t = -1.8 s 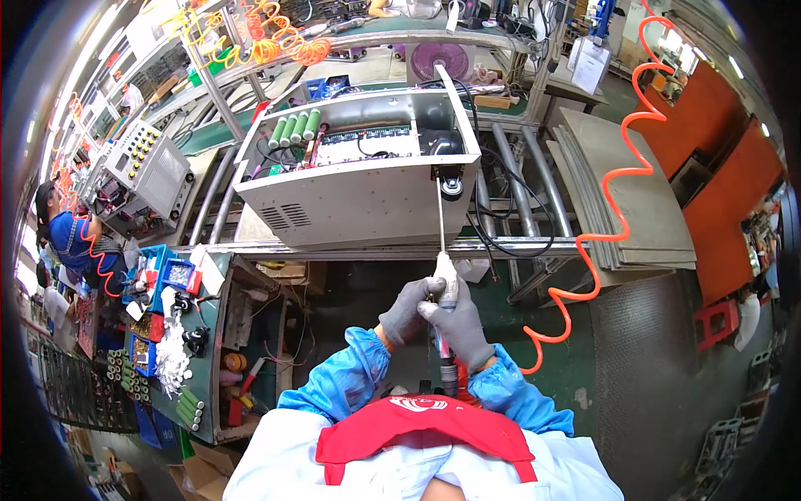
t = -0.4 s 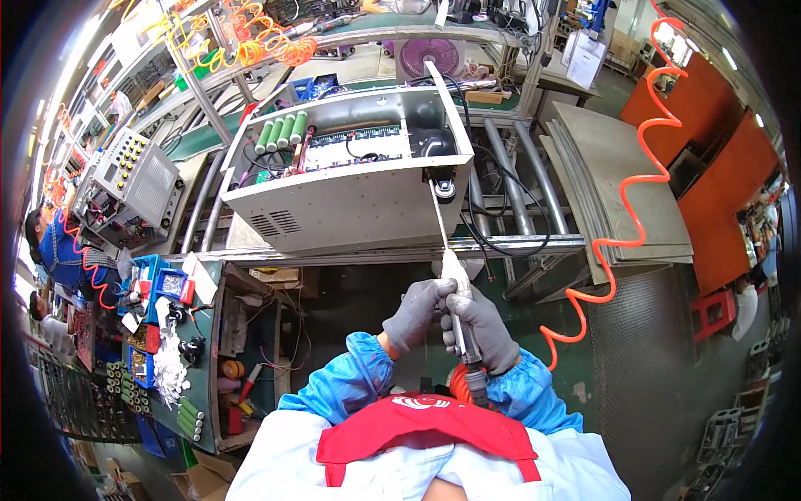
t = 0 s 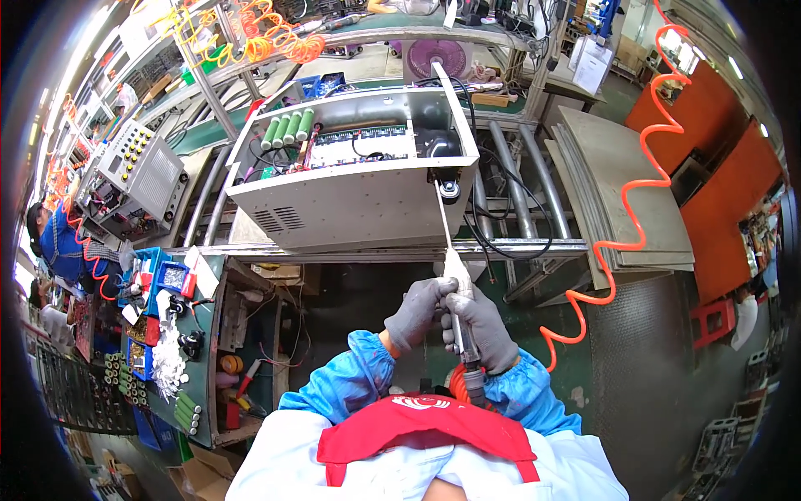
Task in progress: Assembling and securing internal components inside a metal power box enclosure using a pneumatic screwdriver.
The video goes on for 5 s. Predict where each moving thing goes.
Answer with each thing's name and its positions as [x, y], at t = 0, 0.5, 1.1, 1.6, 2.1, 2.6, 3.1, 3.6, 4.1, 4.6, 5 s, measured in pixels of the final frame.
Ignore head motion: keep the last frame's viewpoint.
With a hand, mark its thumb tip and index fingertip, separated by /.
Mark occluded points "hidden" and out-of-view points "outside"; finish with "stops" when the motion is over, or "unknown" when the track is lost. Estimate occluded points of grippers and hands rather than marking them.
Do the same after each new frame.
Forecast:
pneumatic screwdriver with white-taped body: [458, 283] [460, 289] [480, 285] [491, 286] [479, 282] [483, 285] [485, 281] [481, 280] [480, 280] [476, 296] [477, 289]
left hand: [452, 281]/[455, 295] [451, 293]/[458, 305] [468, 286]/[473, 301] [489, 282]/[484, 298] [481, 277]/[483, 296] [487, 276]/[487, 297] [483, 270]/[486, 293] [477, 271]/[483, 290] [478, 266]/[485, 287] [473, 284]/[476, 305] [473, 278]/[477, 294]
right hand: [452, 298]/[447, 292] [449, 314]/[450, 294] [470, 307]/[468, 290] [512, 296]/[478, 302] [483, 300]/[469, 294] [490, 304]/[475, 286] [489, 296]/[474, 285] [478, 299]/[473, 276] [477, 298]/[472, 276] unknown

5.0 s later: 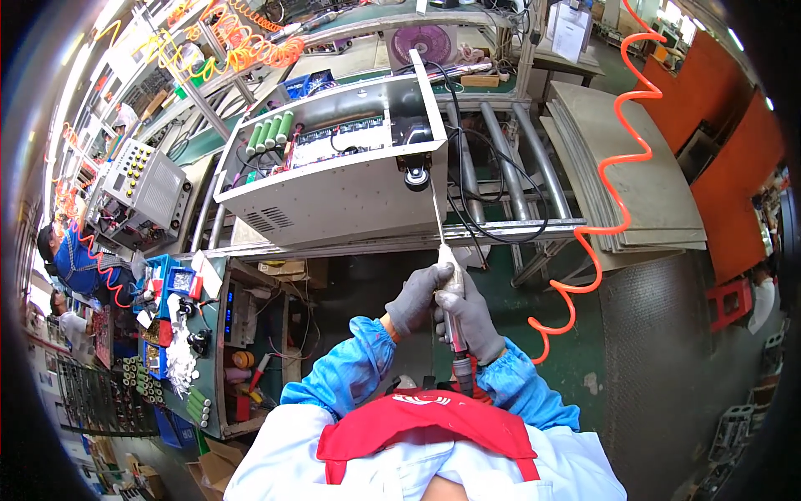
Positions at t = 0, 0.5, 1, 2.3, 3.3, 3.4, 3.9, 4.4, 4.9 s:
pneumatic screwdriver with white-taped body: [452, 277] [457, 278] [450, 273] [455, 344] [338, 357] [326, 359] [296, 347] [274, 346] [308, 350]
small brass screw: hidden hidden hidden hidden hidden hidden [232, 315] [218, 308] [262, 294]
left hand: [447, 266]/[454, 282] [456, 268]/[459, 285] [450, 265]/[452, 281] [335, 299]/[351, 304] [250, 306]/[265, 314] [244, 309]/[259, 317] [224, 309]/[237, 313] [201, 334]/[206, 333] [201, 310]/[200, 308]
right hand: [442, 297]/[446, 269] [459, 294]/[447, 282] [449, 289]/[442, 270] [466, 371]/[448, 328] [339, 382]/[337, 341] [326, 382]/[327, 342] [312, 338]/[304, 359] [267, 352]/[283, 337] [308, 364]/[312, 354]

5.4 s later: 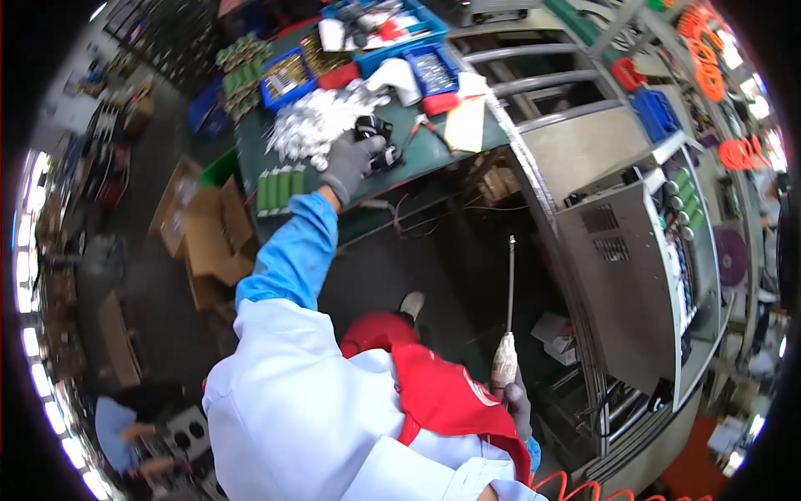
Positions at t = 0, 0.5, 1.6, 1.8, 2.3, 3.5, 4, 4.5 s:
pneumatic screwdriver with white-taped body: [504, 362] [488, 393] [518, 461] [537, 438] [550, 415] [553, 415] [555, 416] [559, 420]
black swivel caster wheel: [382, 155] [345, 195] [573, 386] [588, 377] [604, 357] stops
small brass screw: [512, 239] [484, 278] [590, 394] [601, 386] hidden hidden hidden hidden
left hand: [379, 143]/[372, 145] [342, 178]/[340, 196] [573, 403]/[571, 393] [587, 390]/[587, 384] [598, 368]/[598, 364] stops
right hand: [515, 389]/[503, 353] [501, 416]/[492, 375] [506, 478]/[524, 448] [520, 454]/[538, 432] [537, 426]/[556, 410] [539, 424]/[557, 410] [542, 423]/[557, 410] [551, 432]/[558, 412]

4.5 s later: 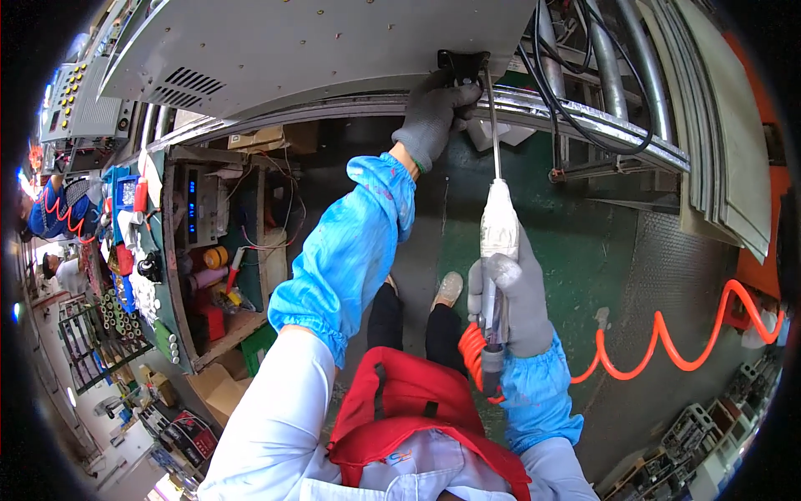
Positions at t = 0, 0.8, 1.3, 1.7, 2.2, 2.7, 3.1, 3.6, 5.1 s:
pneumatic screwdriver with white-taped body: [499, 225] [506, 226] [491, 225] [493, 228] [489, 226] [498, 225] [489, 223] [491, 237] [481, 325]
left hand: [472, 87]/[473, 92] [469, 86]/[470, 94] [468, 91]/[469, 96] [471, 95]/[468, 100] [469, 88]/[468, 86] [470, 87]/[471, 91] [470, 89]/[470, 87] [482, 97]/[475, 101] [403, 134]/[419, 139]
right hand: [491, 265]/[498, 212] [487, 260]/[506, 206] [458, 260]/[503, 204] [462, 262]/[508, 204] [466, 261]/[488, 207] [465, 256]/[501, 204] [453, 253]/[491, 200] [457, 282]/[495, 222] [478, 376]/[476, 310]

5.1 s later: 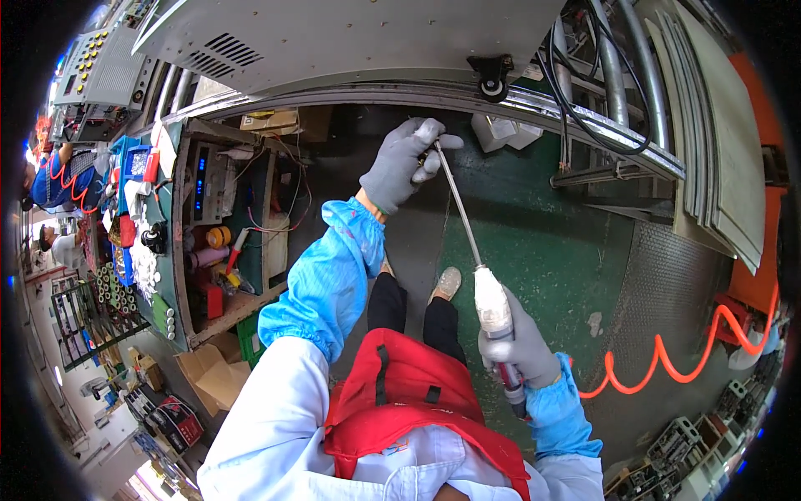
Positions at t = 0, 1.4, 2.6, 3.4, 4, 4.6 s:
pneumatic screwdriver with white-taped body: [492, 302] [485, 286] [473, 267] [482, 208] [474, 203] [477, 213]
small brass screw: [436, 142] [417, 136] [438, 108] [478, 68] hidden hidden
left hand: [432, 120]/[445, 127] [418, 111]/[421, 116] [431, 102]/[436, 108] [491, 207]/[489, 209] [483, 204]/[481, 207] [458, 188]/[472, 193]
right hand: [489, 349]/[486, 290] [473, 332]/[483, 263] [450, 306]/[475, 245] [456, 238]/[485, 192] [445, 236]/[475, 192] [443, 250]/[481, 196]

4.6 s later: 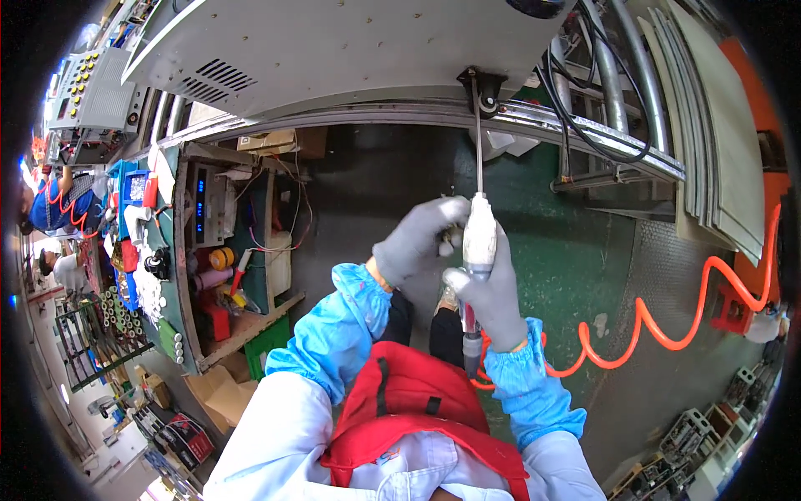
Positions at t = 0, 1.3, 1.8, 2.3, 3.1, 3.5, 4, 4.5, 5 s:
pneumatic screwdriver with white-taped body: [479, 234] [509, 332] [517, 264] [508, 233] [512, 226] stops
small brass screw: hidden [444, 165] [513, 103] [506, 92] hidden hidden hidden hidden hidden
left hand: [459, 211]/[473, 213] [444, 141]/[448, 166] [506, 187]/[498, 204] [514, 224]/[498, 228] [523, 216]/[511, 228] [525, 214]/[516, 232] stops
right hand: [447, 274]/[482, 216] [491, 378]/[515, 304] [504, 310]/[511, 255] [493, 269]/[507, 220] [491, 261]/[509, 212] [492, 258]/[508, 212] [493, 256]/[507, 213] [491, 259]/[510, 211] [491, 252]/[510, 208]

